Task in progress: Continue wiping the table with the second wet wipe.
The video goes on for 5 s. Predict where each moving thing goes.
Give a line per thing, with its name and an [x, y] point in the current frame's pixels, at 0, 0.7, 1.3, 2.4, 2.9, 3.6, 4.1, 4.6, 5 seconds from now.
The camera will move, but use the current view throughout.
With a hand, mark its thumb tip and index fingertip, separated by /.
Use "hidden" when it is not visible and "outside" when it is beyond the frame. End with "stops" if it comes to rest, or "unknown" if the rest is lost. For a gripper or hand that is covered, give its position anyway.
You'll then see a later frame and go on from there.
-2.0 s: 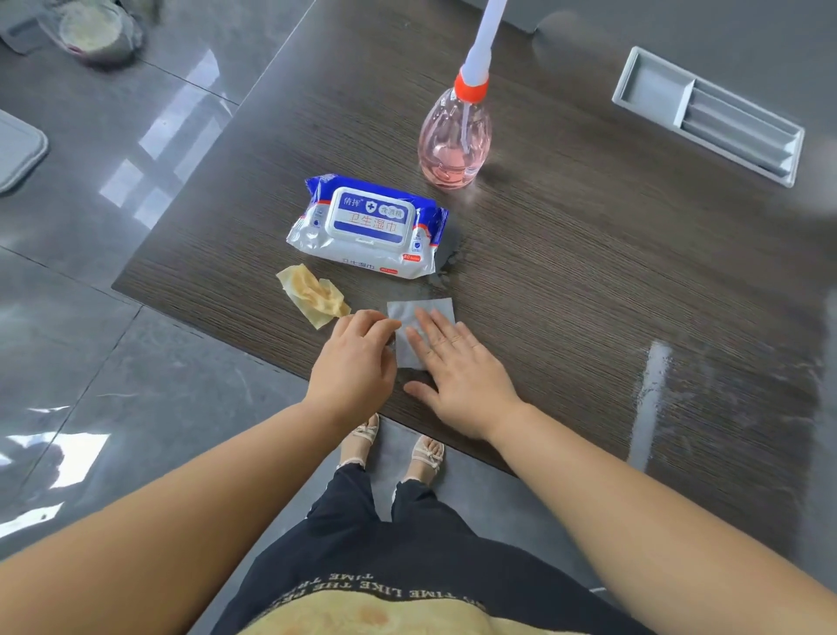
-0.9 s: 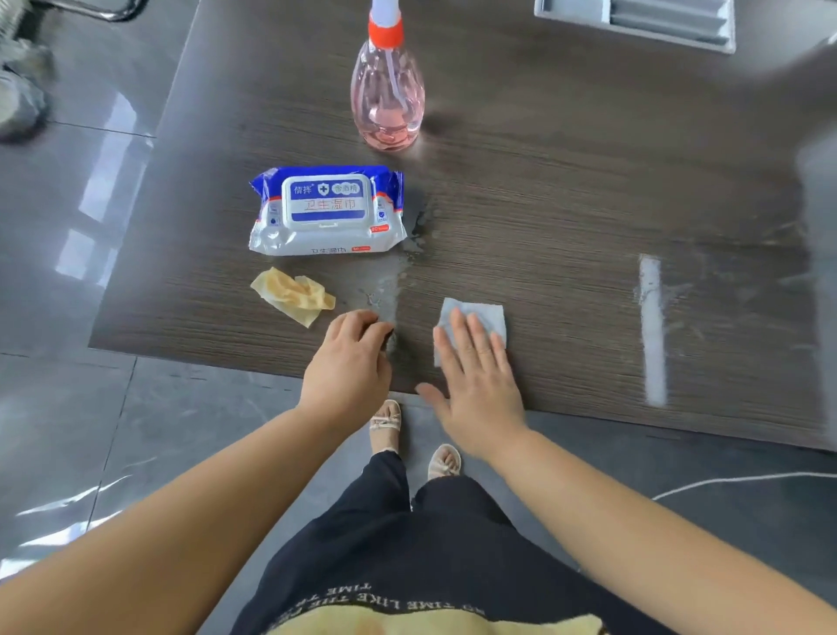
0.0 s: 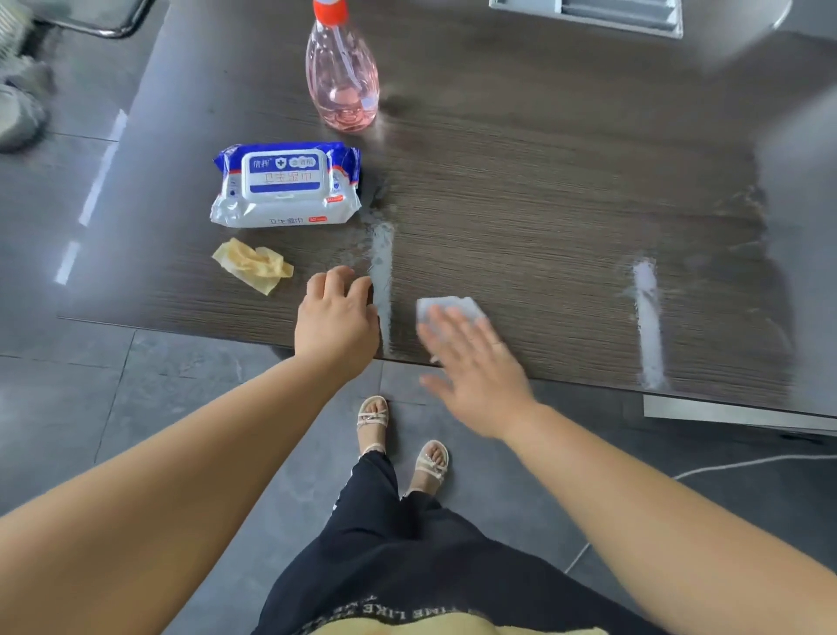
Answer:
folded white wet wipe: [450, 323] [399, 250] [449, 193] [418, 144] [469, 97] [476, 76] [463, 81] [540, 47] [549, 67]
left hand: [370, 299]/[363, 276] [360, 273]/[353, 257] [381, 255]/[377, 220] [429, 237]/[410, 204] [447, 258]/[418, 186] [447, 258]/[419, 189] [470, 218]/[435, 158] stops
right hand: [421, 366]/[431, 322] [368, 293]/[369, 246] [399, 225]/[419, 187] [402, 183]/[391, 145] [447, 133]/[444, 102] [433, 106]/[442, 77] [448, 111]/[438, 84] [500, 61]/[514, 42] [503, 89]/[517, 65]

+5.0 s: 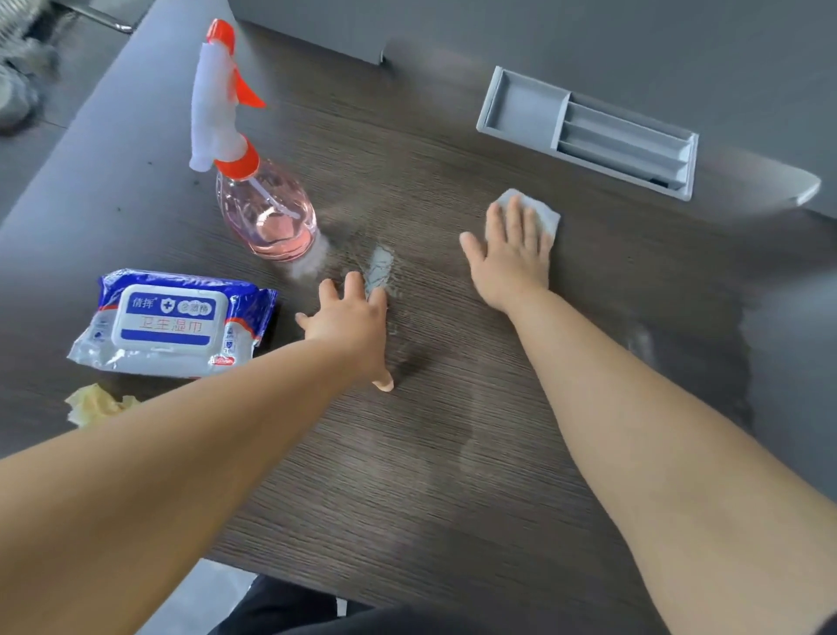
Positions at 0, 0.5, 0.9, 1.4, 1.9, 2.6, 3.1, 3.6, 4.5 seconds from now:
folded white wet wipe: [526, 217] [561, 235] [612, 238] [541, 213] [565, 214] [561, 314] [535, 342] [450, 307] [507, 395]
left hand: [395, 390]/[373, 302] [466, 396]/[443, 291] [465, 399]/[443, 298] [463, 401]/[441, 307] [463, 399]/[441, 305] [462, 399]/[445, 294] [395, 399]/[386, 316] [383, 439]/[374, 335] [378, 436]/[376, 349]
right hand: [469, 233]/[494, 202] [518, 258]/[532, 223] [564, 240]/[584, 218] [499, 239]/[510, 203] [526, 230]/[533, 200] [518, 338]/[532, 295] [472, 364]/[501, 320] [411, 343]/[417, 291] [457, 417]/[479, 369]

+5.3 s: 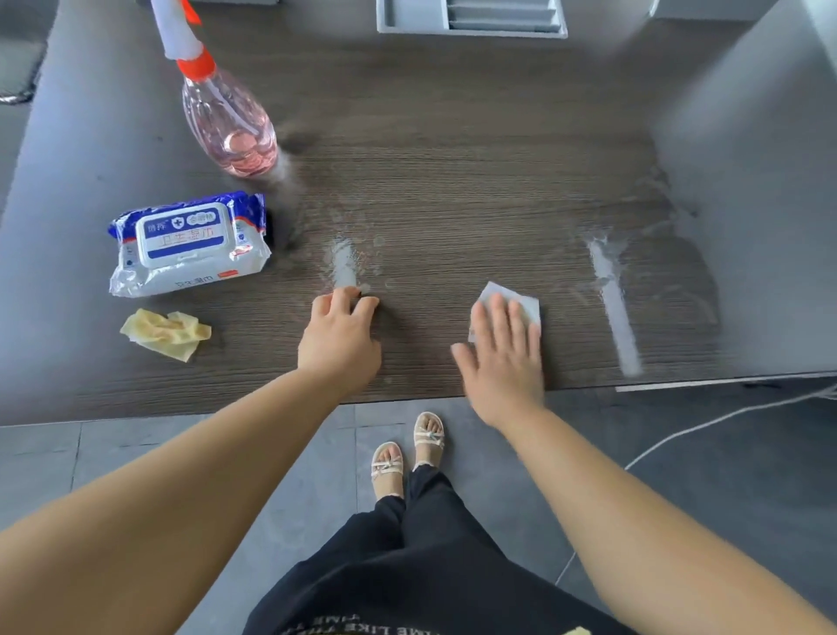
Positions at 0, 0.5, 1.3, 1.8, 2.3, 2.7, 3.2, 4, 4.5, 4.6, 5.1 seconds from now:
folded white wet wipe: [506, 313] [517, 344] [622, 322] [621, 313] [673, 266] [680, 230] [637, 196] [553, 124] [586, 80] [564, 78] [603, 66]
left hand: [368, 330]/[371, 290] [391, 335]/[373, 291] [520, 313]/[499, 276] [534, 307]/[515, 265] [554, 307]/[509, 246] [550, 268]/[507, 230] [527, 195]/[472, 138] [520, 207]/[465, 149] stops
right hand: [455, 339]/[480, 297] [453, 369]/[484, 325] [571, 345]/[583, 304] [606, 344]/[586, 314] [635, 291]/[635, 257] [642, 249]/[643, 222] [582, 214]/[600, 186] [525, 151]/[523, 122] [547, 89]/[562, 73] [522, 92]/[535, 73] [566, 72]/[578, 57]

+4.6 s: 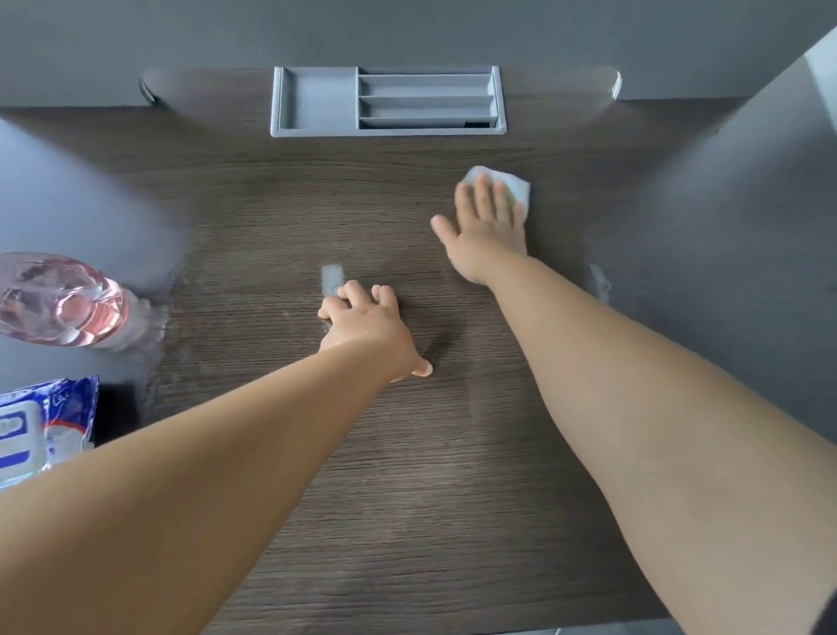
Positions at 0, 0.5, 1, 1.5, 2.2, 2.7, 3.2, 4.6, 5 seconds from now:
folded white wet wipe: [496, 194] [546, 176] [556, 242] [641, 340] [683, 474] [625, 539] [662, 560] [371, 545] [407, 476]
left hand: [433, 368]/[374, 290] [433, 368]/[374, 290] [445, 367]/[384, 289] [518, 443]/[499, 371] [571, 508]/[557, 441] [550, 534]/[523, 471] [494, 542]/[479, 487] [291, 624]/[290, 525] [301, 631]/[300, 528]
right hand: [443, 214]/[465, 182] [499, 185]/[519, 159] [510, 261]/[527, 224] [584, 356]/[609, 317] [606, 497]/[637, 441] [592, 590]/[581, 518] [616, 601]/[612, 521] [347, 604]/[338, 529] [372, 527]/[370, 460]

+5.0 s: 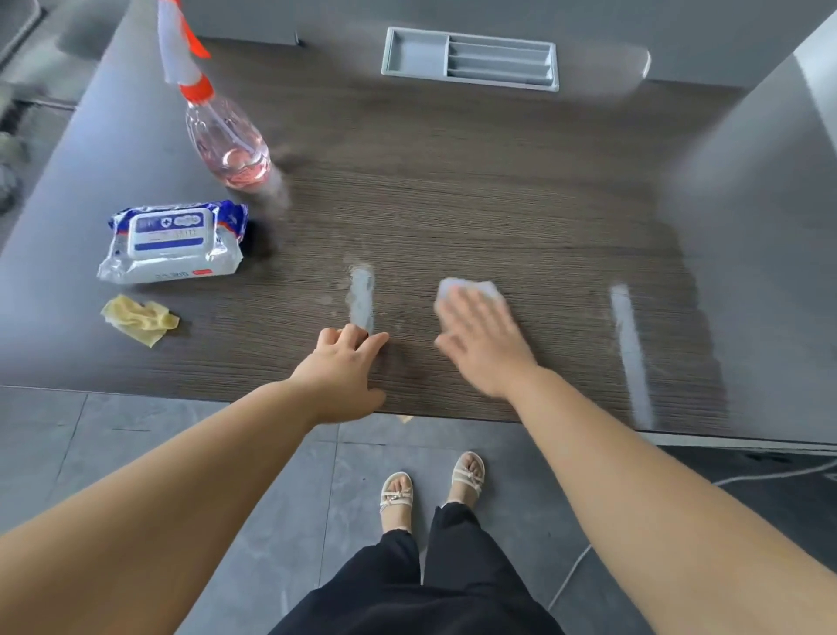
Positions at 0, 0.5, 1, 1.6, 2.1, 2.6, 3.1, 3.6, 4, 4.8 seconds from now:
folded white wet wipe: [469, 300] [483, 293] [479, 382] [448, 361] [444, 348] [406, 326] [309, 344] [280, 352] [281, 343] [314, 268]
left hand: [383, 387]/[386, 325] [386, 381]/[376, 325] [385, 390]/[377, 335] [384, 394]/[374, 336] [337, 364]/[307, 315] [257, 377]/[232, 339] [267, 387]/[240, 334] [265, 384]/[234, 333] [266, 385]/[234, 331] [308, 359]/[250, 305]
right hand: [439, 332]/[440, 291] [443, 325]/[454, 284] [468, 423]/[453, 380] [456, 346]/[450, 322] [432, 409]/[420, 344] [378, 373]/[379, 320] [280, 398]/[277, 346] [270, 417]/[252, 374] [263, 401]/[251, 356] [309, 299]/[285, 270]

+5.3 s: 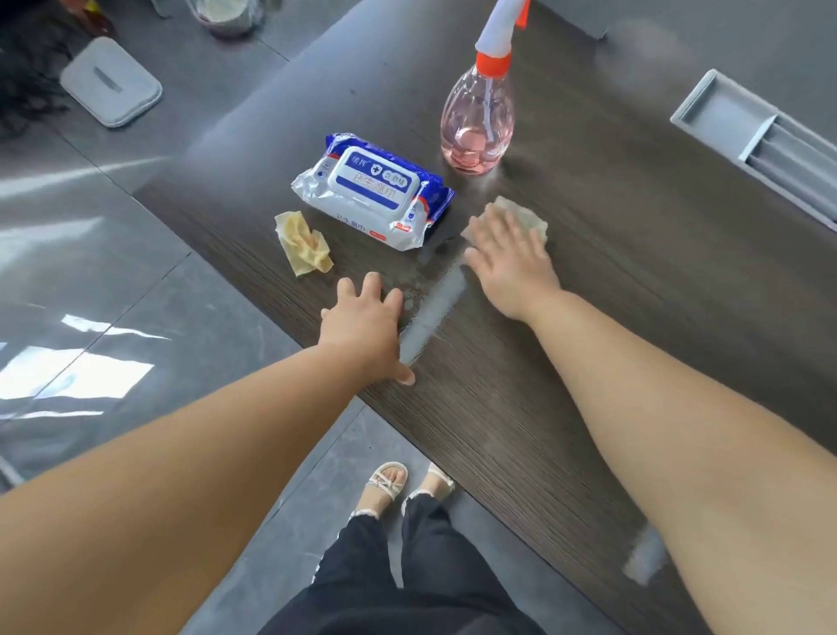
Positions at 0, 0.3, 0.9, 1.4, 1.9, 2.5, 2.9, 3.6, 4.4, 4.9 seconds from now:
folded white wet wipe: [507, 228] [509, 239] [536, 250] [566, 177] [587, 174] [682, 187] [694, 166] [666, 147] [734, 209] [732, 229]
left hand: [416, 378]/[397, 293] [417, 380]/[396, 290] [489, 340]/[464, 257] [488, 345]/[464, 265] [488, 345]/[466, 264] [608, 276]/[552, 210] [589, 307]/[559, 214] [589, 309]/[560, 216] [590, 310]/[559, 215] [657, 354]/[640, 253]
right hand: [471, 249]/[478, 214] [469, 272]/[473, 230] [502, 289]/[499, 243] [536, 200]/[530, 170] [531, 196]/[547, 162] [631, 191]/[649, 167] [652, 164]/[664, 144] [620, 156]/[630, 131] [672, 201]/[697, 181] [688, 235]/[700, 207]

